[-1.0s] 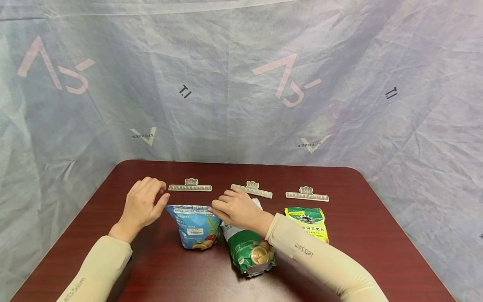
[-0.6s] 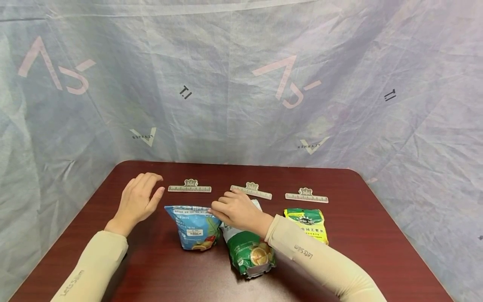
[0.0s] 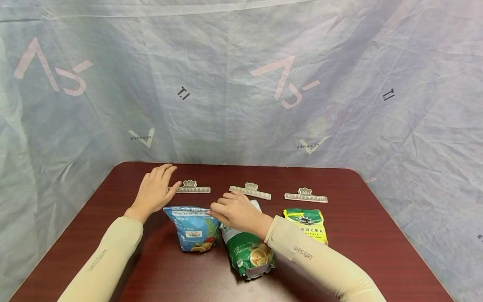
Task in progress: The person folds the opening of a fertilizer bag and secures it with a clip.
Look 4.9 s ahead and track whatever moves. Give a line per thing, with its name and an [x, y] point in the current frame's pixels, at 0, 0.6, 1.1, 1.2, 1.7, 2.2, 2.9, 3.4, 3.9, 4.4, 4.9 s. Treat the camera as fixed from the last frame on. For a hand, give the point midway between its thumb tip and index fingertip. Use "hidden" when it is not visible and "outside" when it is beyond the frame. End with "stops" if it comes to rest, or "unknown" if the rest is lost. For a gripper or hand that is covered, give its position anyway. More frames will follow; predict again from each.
left hand: [178, 175] [194, 181] [197, 182] [197, 183] [194, 185] [194, 186] [195, 184] [194, 188] [194, 188] [192, 190] [188, 191]

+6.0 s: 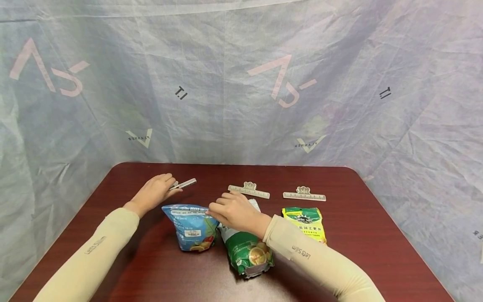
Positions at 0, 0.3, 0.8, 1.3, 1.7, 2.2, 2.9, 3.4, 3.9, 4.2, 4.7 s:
white piano-key pattern clip: [176, 186] [174, 185] [175, 185] [179, 186] [176, 191] [176, 199] [178, 206] [185, 207] [191, 208] [195, 208] [199, 208]
left hand: [178, 189] [175, 189] [176, 187] [179, 187] [177, 192] [177, 201] [177, 210] [185, 211] [188, 213] [193, 213] [197, 212]
right hand: [210, 215] [211, 214] [211, 215] [211, 214] [212, 214] [212, 214] [212, 214] [214, 215] [218, 215] [220, 215] [222, 214]

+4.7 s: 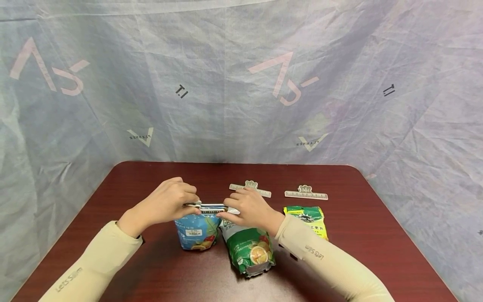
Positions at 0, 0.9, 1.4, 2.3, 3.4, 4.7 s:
left hand: [198, 212] [201, 211] [201, 211] [201, 211] [185, 208] [170, 211]

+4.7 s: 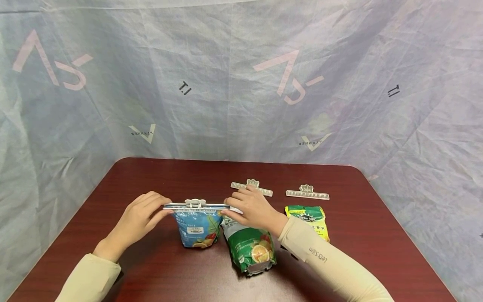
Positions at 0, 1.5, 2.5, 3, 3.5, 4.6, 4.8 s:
blue fertilizer bag: [198, 226] [198, 225] [197, 226] [197, 227] [196, 228] [184, 236] [179, 237]
white piano-key pattern clip: [195, 206] [195, 204] [195, 203] [195, 202] [195, 201] [186, 201] [181, 201]
right hand: [224, 211] [222, 213] [222, 210] [223, 210] [222, 209] [212, 208] [208, 208]

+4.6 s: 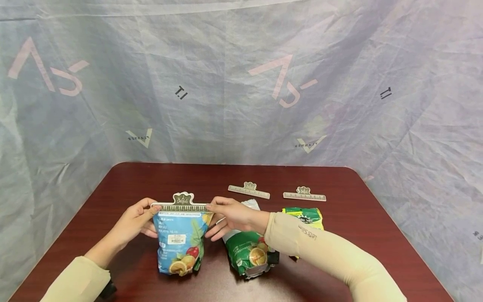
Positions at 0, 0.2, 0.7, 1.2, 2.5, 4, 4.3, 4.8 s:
blue fertilizer bag: [181, 240] [177, 241] [166, 244] [154, 248] [144, 254] stops
white piano-key pattern clip: [183, 205] [178, 205] [169, 206] [159, 208] [154, 217] [156, 220] stops
left hand: [161, 209] [156, 209] [147, 211] [137, 214] [131, 221] [126, 214] stops
right hand: [209, 211] [205, 211] [194, 211] [183, 213] [170, 221] stops

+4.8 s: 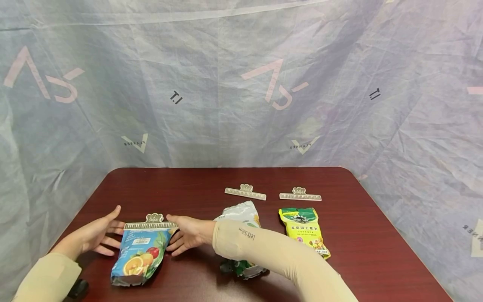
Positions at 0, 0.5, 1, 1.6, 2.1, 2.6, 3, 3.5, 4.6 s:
left hand: [120, 219] [121, 219] [125, 218] [134, 207] [156, 201] [175, 200] [188, 201] [204, 205] [215, 209]
right hand: [168, 224] [166, 220] [168, 218] [180, 220] [194, 215] [204, 212] [213, 209] [227, 203] [250, 201]

